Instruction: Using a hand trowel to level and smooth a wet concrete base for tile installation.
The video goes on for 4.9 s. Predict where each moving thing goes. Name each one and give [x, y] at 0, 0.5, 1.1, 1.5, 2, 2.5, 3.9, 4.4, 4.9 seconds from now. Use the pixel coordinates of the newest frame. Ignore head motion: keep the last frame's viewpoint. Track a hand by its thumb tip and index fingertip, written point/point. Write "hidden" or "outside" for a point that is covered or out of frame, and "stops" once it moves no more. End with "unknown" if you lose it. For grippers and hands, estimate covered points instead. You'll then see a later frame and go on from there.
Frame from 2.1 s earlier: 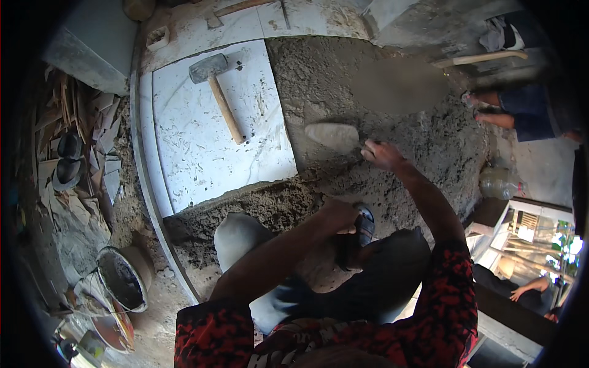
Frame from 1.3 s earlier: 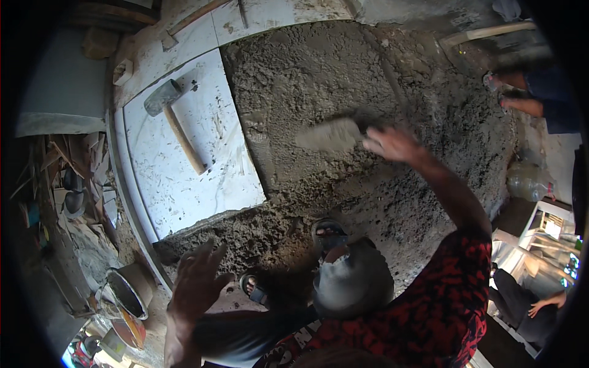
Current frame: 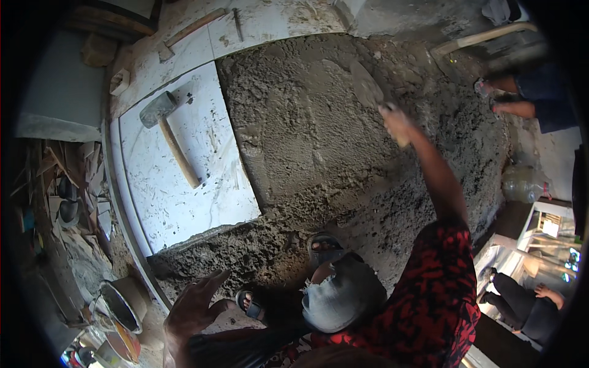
hand trowel with wooden handle: [371, 91] [371, 158] [377, 123] [306, 70] [315, 67] [332, 55] [302, 68] [331, 54] [368, 65]
left hand: [234, 304]/[225, 271] [235, 307]/[229, 272] [233, 308]/[224, 272] [234, 304]/[225, 272] [236, 301]/[231, 268] [231, 302]/[226, 271] [237, 297]/[233, 264] [238, 286]/[232, 254] [237, 287]/[230, 254]
right hand: [381, 110]/[383, 116] [359, 169]/[350, 170] [366, 126]/[359, 126] [298, 75]/[297, 83] [310, 71]/[306, 77] [325, 57]/[320, 64] [321, 83]/[325, 79] [346, 61]/[350, 56] [377, 78]/[376, 85]

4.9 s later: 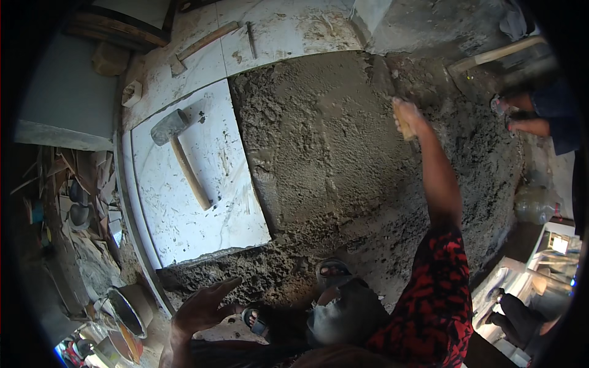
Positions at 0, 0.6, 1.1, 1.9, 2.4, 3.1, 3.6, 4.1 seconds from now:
hand trowel with wooden handle: [387, 86] [377, 70] [377, 72] [380, 73] [388, 80] [404, 108] [401, 122] [419, 171]
right hand: [395, 100]/[394, 106] [378, 76]/[377, 84] [370, 89]/[376, 90] [372, 93]/[373, 92] [387, 93]/[390, 97] [413, 136]/[420, 124] [401, 159]/[407, 149] [418, 192]/[421, 180]

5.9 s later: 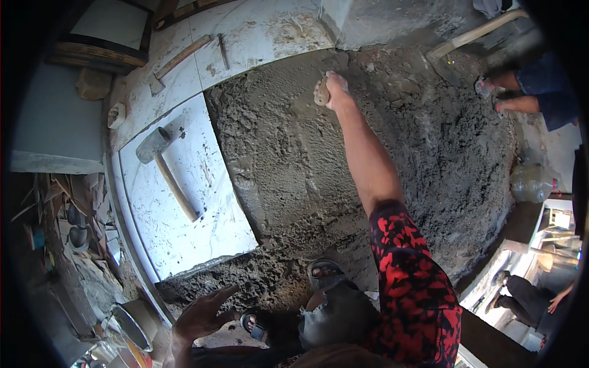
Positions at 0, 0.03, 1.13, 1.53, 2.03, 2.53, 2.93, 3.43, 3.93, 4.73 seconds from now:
hand trowel with wooden handle: [332, 68] [330, 66] [241, 99] [237, 104] [461, 167] [471, 155] [431, 182] [399, 164] [260, 87] [254, 100]
left hand: [242, 318]/[235, 287] [243, 317]/[235, 287] [240, 323]/[235, 290] [240, 325]/[238, 293] [233, 321]/[227, 289] [209, 292]/[199, 267] [210, 294]/[200, 268] [236, 326]/[223, 292] [227, 326]/[217, 295] [223, 327]/[214, 294]
right hand: [326, 73]/[323, 77] [324, 71]/[321, 75] [241, 102]/[243, 108] [236, 115]/[237, 121] [448, 187]/[452, 186] [468, 171]/[471, 174] [430, 193]/[430, 190] [408, 176]/[407, 168] [281, 102]/[279, 91] [279, 116]/[274, 106]

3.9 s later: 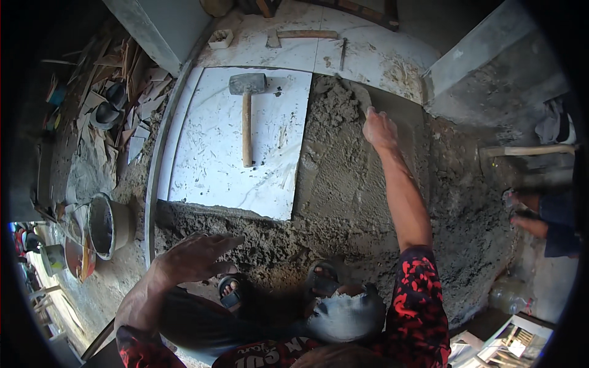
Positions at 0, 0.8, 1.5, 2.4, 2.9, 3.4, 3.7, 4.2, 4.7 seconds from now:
hand trowel with wooden handle: [363, 101] [354, 107] [365, 108] [350, 101] [374, 105] [344, 101] [343, 96] [334, 98] [341, 99]
right hand: [371, 122]/[373, 114] [366, 131]/[365, 122] [384, 132]/[386, 124] [358, 107]/[357, 113] [382, 115]/[388, 121] [353, 113]/[357, 116] [346, 105]/[353, 108] [340, 107]/[345, 112] [346, 111]/[348, 118]

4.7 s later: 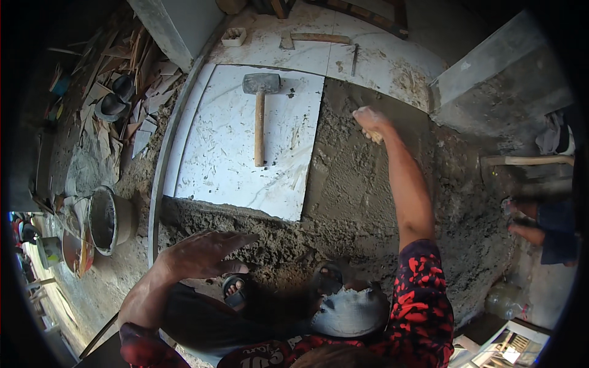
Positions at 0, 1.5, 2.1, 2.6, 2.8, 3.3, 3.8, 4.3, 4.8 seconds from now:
hand trowel with wooden handle: [351, 105] [343, 189] [350, 105] [355, 100] [355, 103] [397, 124] [372, 108] [425, 129] [407, 130]
left hand: [248, 270]/[253, 237] [242, 276]/[251, 237] [246, 262]/[250, 227] [249, 256]/[254, 225] [244, 258]/[247, 225] [236, 266]/[242, 233] [242, 255]/[244, 222] [246, 244]/[245, 216] [245, 246]/[246, 215]
right hand: [355, 117]/[357, 123] [354, 215]/[353, 204] [357, 121]/[362, 119] [358, 117]/[359, 120] [367, 116]/[367, 119] [399, 140]/[401, 143] [384, 118]/[387, 120] [435, 138]/[437, 145] [415, 148]/[417, 151]

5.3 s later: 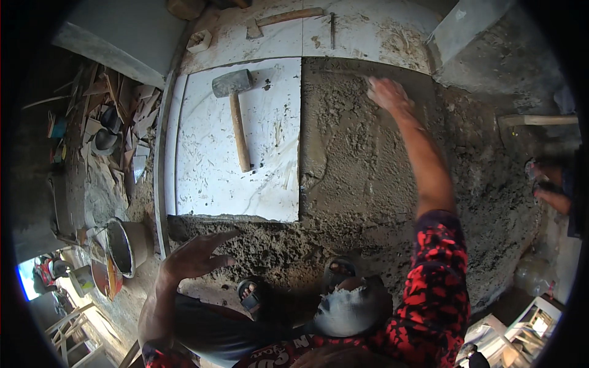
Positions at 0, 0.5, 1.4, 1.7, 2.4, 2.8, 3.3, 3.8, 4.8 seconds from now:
hand trowel with wooden handle: [350, 75] [356, 98] [354, 120] [349, 107] [368, 147] [357, 164] [355, 170] [380, 169] [348, 187]
left hand: [236, 267]/[235, 231] [229, 268]/[226, 236] [230, 267]/[227, 233] [231, 265]/[230, 231] [232, 278]/[233, 241] [229, 284]/[230, 245] [229, 288]/[232, 249] [230, 293]/[234, 253] [236, 297]/[243, 258]
right hand: [374, 94]/[376, 86] [382, 108]/[384, 99] [388, 129]/[387, 119] [379, 124]/[379, 116] [388, 165]/[389, 155] [389, 169]/[389, 160] [389, 170]/[391, 160] [397, 192]/[398, 182] [382, 200]/[382, 187]

